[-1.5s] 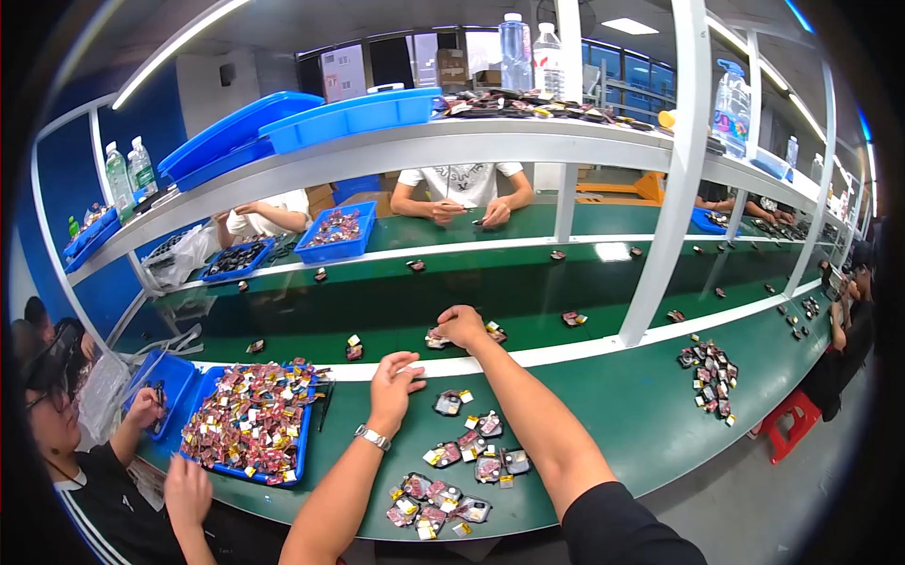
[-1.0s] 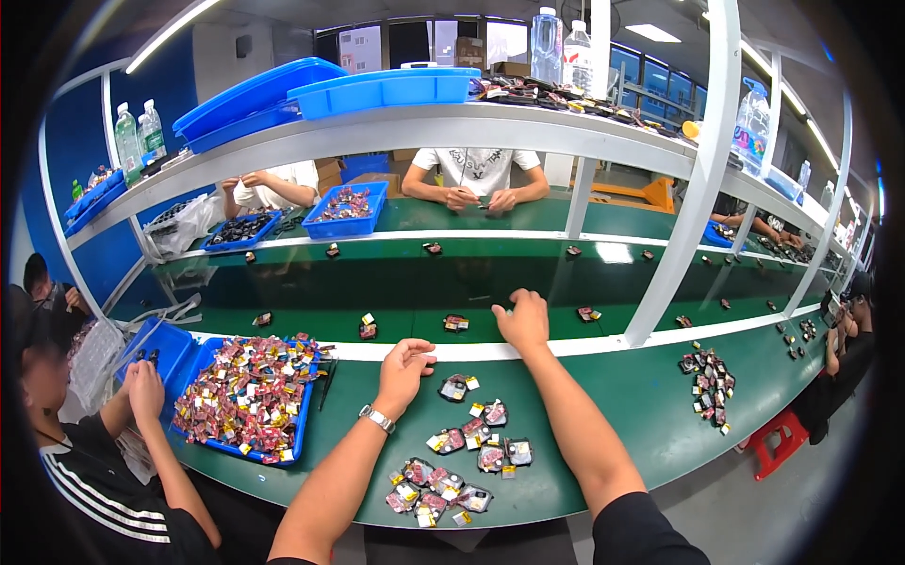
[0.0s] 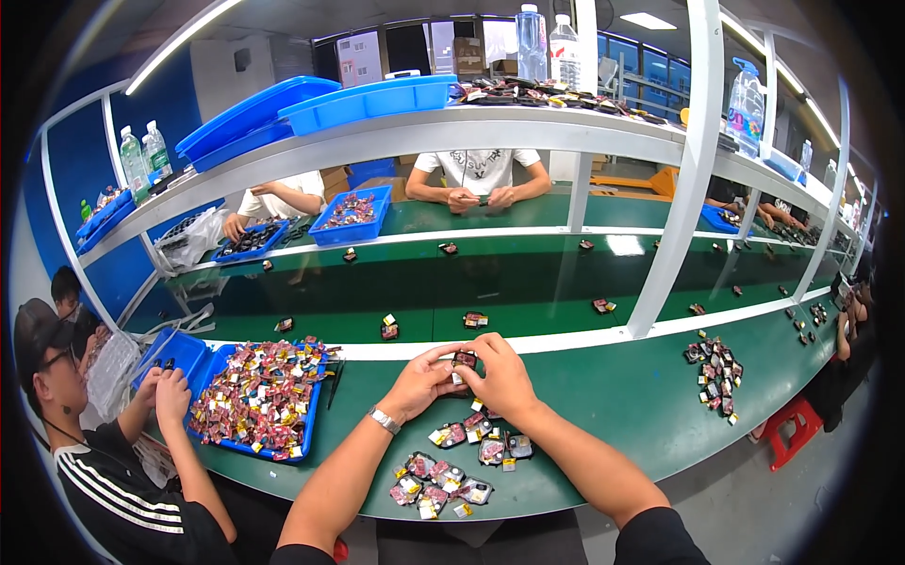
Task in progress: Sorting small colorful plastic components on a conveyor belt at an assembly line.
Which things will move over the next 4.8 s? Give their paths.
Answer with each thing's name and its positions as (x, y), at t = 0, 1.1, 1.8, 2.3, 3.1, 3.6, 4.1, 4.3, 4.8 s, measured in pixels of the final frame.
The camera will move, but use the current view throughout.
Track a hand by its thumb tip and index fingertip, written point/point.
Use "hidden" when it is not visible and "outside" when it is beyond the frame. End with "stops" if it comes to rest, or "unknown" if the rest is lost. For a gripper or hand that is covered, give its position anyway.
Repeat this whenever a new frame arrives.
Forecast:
small black casing with red circuit board: (464, 364) (465, 369) (462, 364) (458, 363) (461, 363) (493, 303) (515, 311) stops
small black casing with red circuit board: (389, 329) (389, 329) (389, 329) (389, 329) (389, 329) (389, 329) (429, 341) (431, 368) (457, 364)
left hand: (452, 364)/(463, 346) (456, 370)/(461, 358) (454, 368)/(457, 355) (450, 366)/(453, 353) (453, 365)/(457, 352) (421, 342)/(422, 332) (417, 339)/(421, 336) (439, 358)/(448, 356) (443, 361)/(450, 342)
right hand: (465, 369)/(468, 352) (472, 378)/(470, 373) (465, 375)/(461, 368) (462, 377)/(455, 364) (465, 370)/(464, 360) (493, 313)/(493, 305) (452, 349)/(456, 314) (469, 372)/(447, 327) (453, 373)/(457, 355)

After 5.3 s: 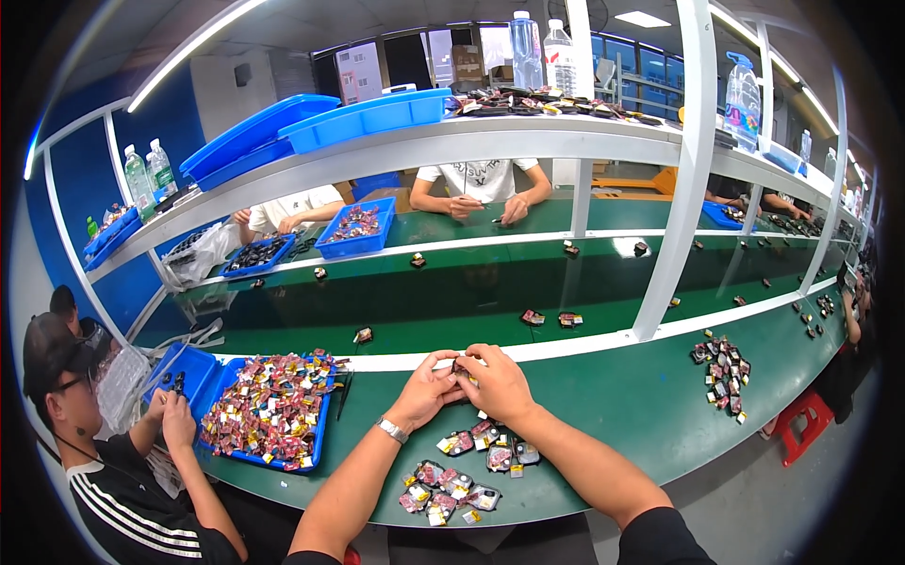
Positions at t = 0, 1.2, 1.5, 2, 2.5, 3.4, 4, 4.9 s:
small black casing with red circuit board: (458, 367) (467, 367) (471, 369) (468, 368) (468, 366) (466, 363) (491, 325) (518, 324)
small black casing with red circuit board: (363, 335) (363, 335) (363, 335) (363, 335) (363, 335) (363, 335) (363, 335) (429, 377)
left hand: (457, 375)/(458, 356) (456, 375)/(461, 358) (453, 373)/(460, 356) (453, 373)/(460, 357) (452, 370)/(457, 357) (449, 368)/(454, 356) (398, 348)/(403, 343) (439, 361)/(454, 358)
right hand: (470, 378)/(463, 362) (469, 384)/(467, 380) (465, 380)/(463, 374) (462, 378)/(457, 370) (460, 378)/(457, 367) (461, 370)/(461, 364) (494, 319)/(506, 305) (466, 383)/(453, 357)

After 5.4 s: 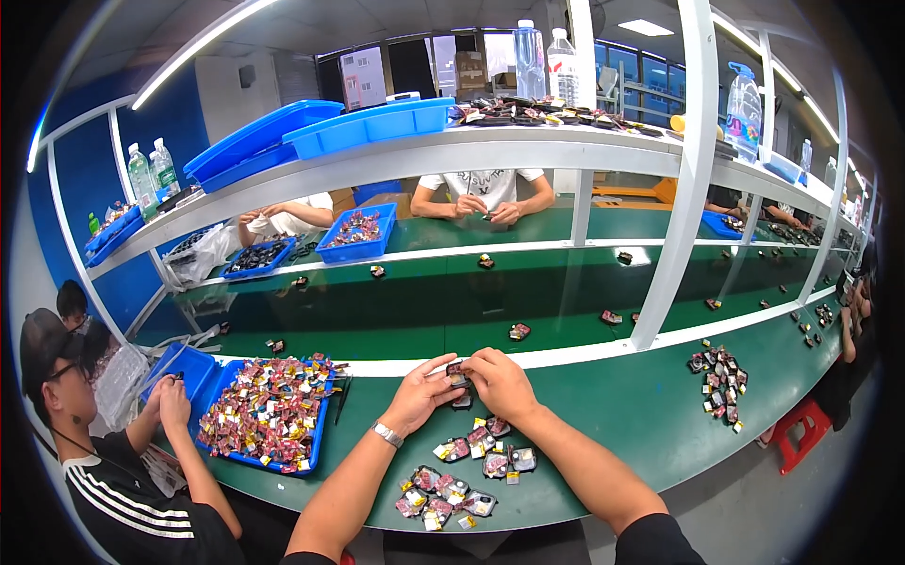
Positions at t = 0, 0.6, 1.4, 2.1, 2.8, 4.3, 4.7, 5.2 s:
small black casing with red circuit board: (458, 373) (459, 375) (462, 374) (463, 374) (466, 376) (457, 374) (470, 371) (492, 329)
left hand: (449, 378)/(455, 359) (451, 379)/(456, 361) (456, 386)/(463, 365) (453, 382)/(458, 366) (447, 381)/(457, 366) (449, 376)/(454, 363) (453, 378)/(459, 364) (414, 361)/(420, 353)
right hand: (473, 375)/(469, 368) (467, 390)/(463, 373) (466, 388)/(466, 382) (460, 386)/(459, 380) (461, 386)/(458, 379) (461, 379)/(462, 371) (464, 375)/(468, 363) (490, 323)/(497, 317)

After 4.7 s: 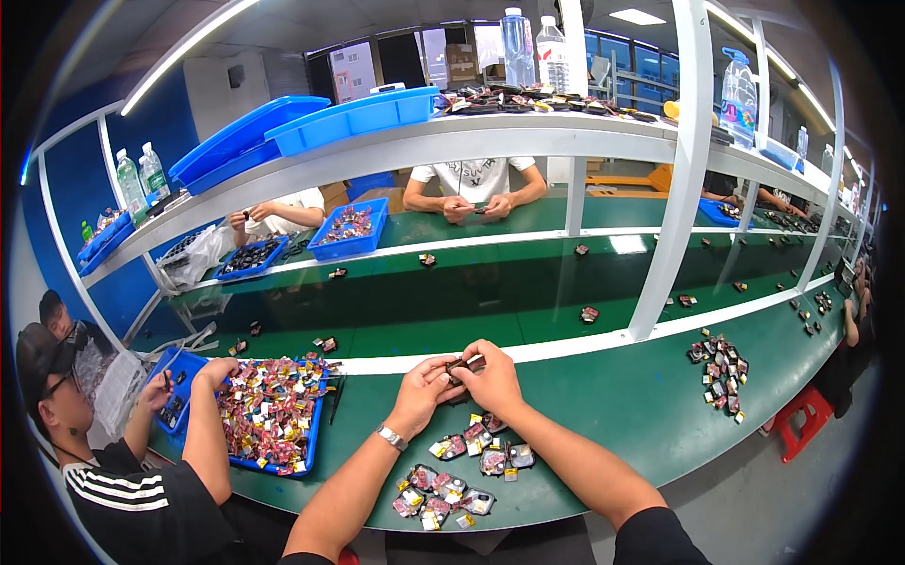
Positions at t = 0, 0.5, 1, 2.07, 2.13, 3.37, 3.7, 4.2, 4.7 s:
small black casing with red circuit board: (464, 367) (482, 324) (581, 313) stops
small black casing with circuit board and silver battery: (457, 395) (457, 395) (452, 390) (455, 383) (456, 383) (458, 379) (452, 373) stops
left hand: (448, 374)/(453, 360) (408, 358)/(414, 349) (429, 367)/(435, 360) (451, 389)/(460, 370) (451, 389)/(460, 369) (449, 380)/(455, 368) stops
right hand: (459, 371)/(463, 358) (485, 316)/(491, 310) (457, 399)/(477, 372) (468, 395)/(463, 389) (468, 392)/(464, 388) (458, 388)/(454, 380) (457, 388)/(449, 377) (463, 384)/(461, 377) (458, 381)/(460, 374)

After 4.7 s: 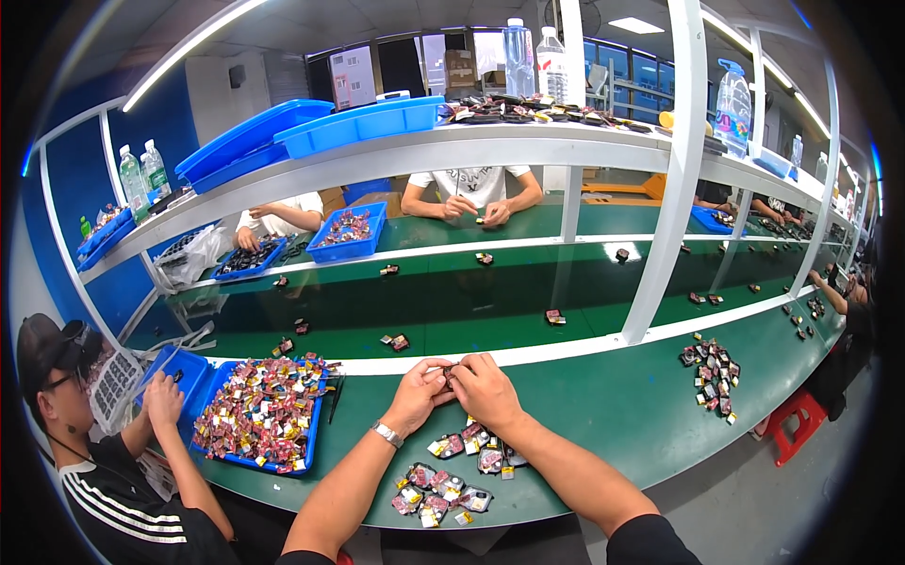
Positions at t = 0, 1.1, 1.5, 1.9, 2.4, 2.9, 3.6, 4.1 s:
small black casing with circuit board and silver battery: (450, 376) (465, 373) (471, 345) (512, 317) (584, 304) stops
small black casing with red circuit board: (493, 421) (493, 421) (493, 421) (493, 421) (479, 415) (460, 382) (463, 390) (466, 394)
left hand: (446, 376)/(449, 364) (446, 377)/(452, 368) (440, 370)/(439, 349) (442, 376)/(447, 364) (466, 395)/(472, 391) (450, 379)/(453, 372) (459, 393)/(468, 375) (460, 396)/(467, 380)
right hand: (455, 382)/(457, 375) (458, 375)/(458, 365) (479, 338)/(481, 333) (527, 324)/(535, 319) (488, 408)/(484, 402) (472, 390)/(467, 381) (472, 393)/(469, 389) (476, 401)/(472, 398)

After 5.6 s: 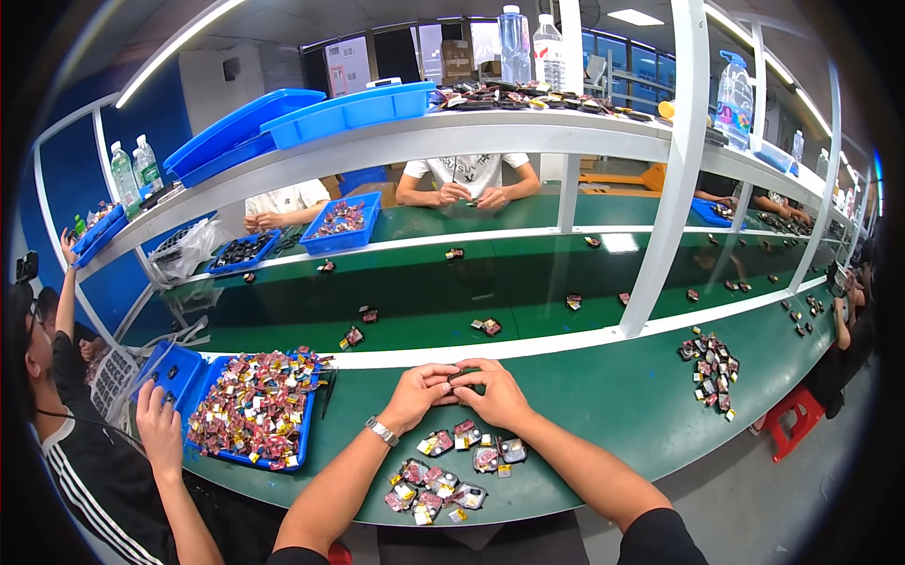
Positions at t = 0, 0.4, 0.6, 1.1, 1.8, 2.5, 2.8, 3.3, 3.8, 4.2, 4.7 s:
small black casing with red circuit board: (454, 380) (456, 380) (458, 375) (460, 383) (463, 341) (477, 314) stops
small black casing with red circuit board: (491, 326) (491, 326) (491, 326) (491, 326) (491, 326) (523, 324) (490, 351) (432, 382) (448, 379) stops
left hand: (449, 385)/(456, 372) (449, 383)/(456, 369) (452, 381)/(459, 367) (454, 381)/(462, 370) (432, 370)/(433, 352) (439, 371)/(445, 364) (436, 368)/(444, 364) (447, 373)/(458, 360) stops
right hand: (460, 391)/(456, 383) (460, 389)/(456, 381) (468, 383)/(464, 373) (466, 379)/(469, 374) (464, 335)/(473, 329) (526, 335)/(541, 316) (501, 358)/(500, 326) (464, 384)/(459, 363) (464, 380)/(463, 372) (470, 389)/(465, 380) (470, 382)/(461, 370)

